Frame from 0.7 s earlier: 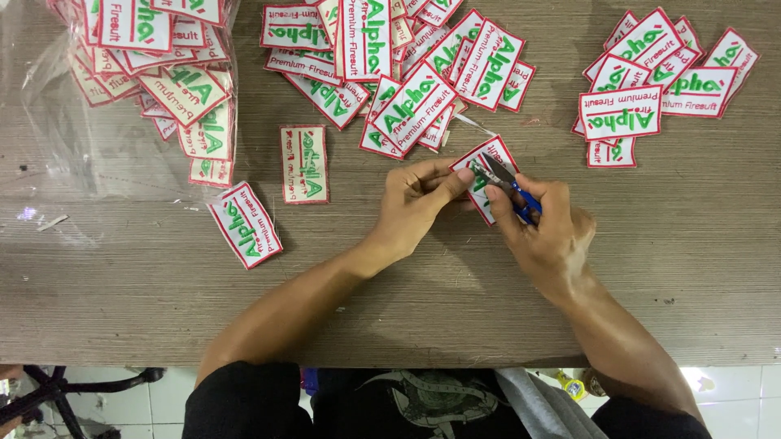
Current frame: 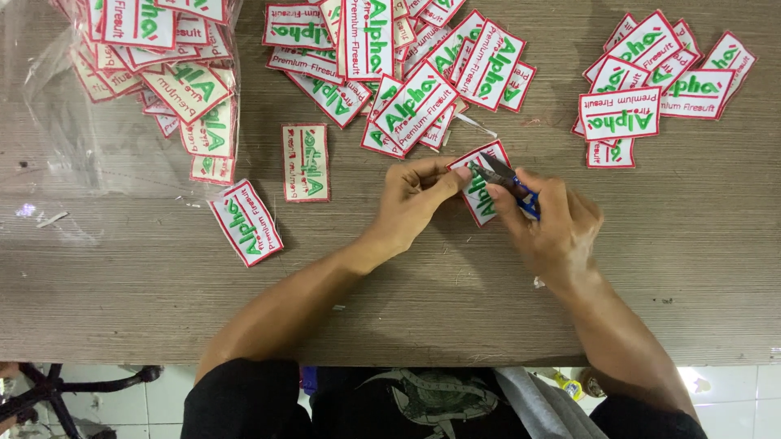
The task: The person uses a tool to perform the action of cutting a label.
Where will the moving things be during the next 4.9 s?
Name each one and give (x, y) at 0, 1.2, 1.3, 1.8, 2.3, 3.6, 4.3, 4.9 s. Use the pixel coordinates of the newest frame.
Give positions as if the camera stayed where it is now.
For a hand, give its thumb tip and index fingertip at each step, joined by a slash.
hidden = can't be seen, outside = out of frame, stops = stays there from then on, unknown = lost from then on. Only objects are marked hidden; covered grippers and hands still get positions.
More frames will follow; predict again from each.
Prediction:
white Alpha label with red border: (486, 182) (486, 184) (484, 184) (486, 186) (484, 192) (491, 195) (495, 191) (475, 205)
blue-handled thread snips: (512, 187) (518, 187) (516, 187) (518, 188) (516, 191) (536, 185) (547, 183) (518, 198)
left hand: (474, 170)/(475, 162) (481, 170)/(481, 156) (478, 171)/(478, 158) (478, 171)/(477, 159) (474, 175)/(477, 160) (482, 184)/(483, 166) (477, 189)/(479, 169) (453, 148)/(453, 135)
right hand: (495, 182)/(523, 173) (505, 184)/(530, 175) (502, 182)/(529, 175) (500, 184)/(530, 177) (502, 187)/(522, 184) (518, 179)/(547, 177) (532, 171)/(551, 173) (493, 190)/(495, 195)

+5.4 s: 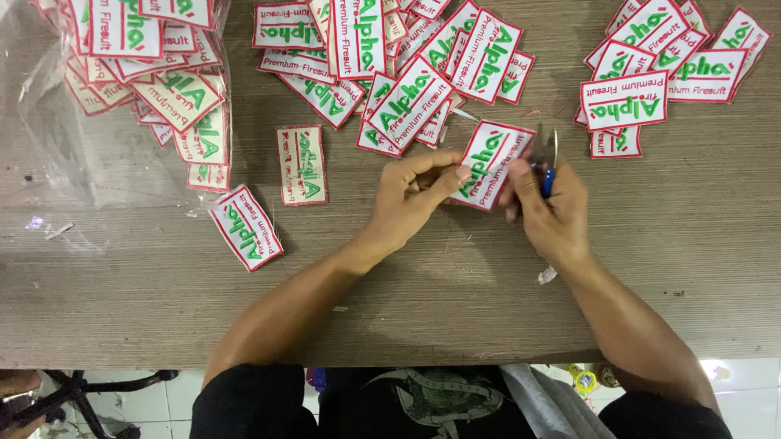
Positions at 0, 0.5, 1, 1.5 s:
white Alpha label with red border: (491, 166) (494, 176) (489, 186) (498, 164)
blue-handled thread snips: (545, 168) (517, 180) (518, 184) (557, 164)
left hand: (465, 173)/(467, 155) (469, 175)/(477, 159) (473, 182)/(481, 165) (488, 196)/(480, 162)
right hand: (518, 160)/(516, 174) (501, 181)/(525, 162) (503, 181)/(520, 168) (536, 156)/(537, 178)

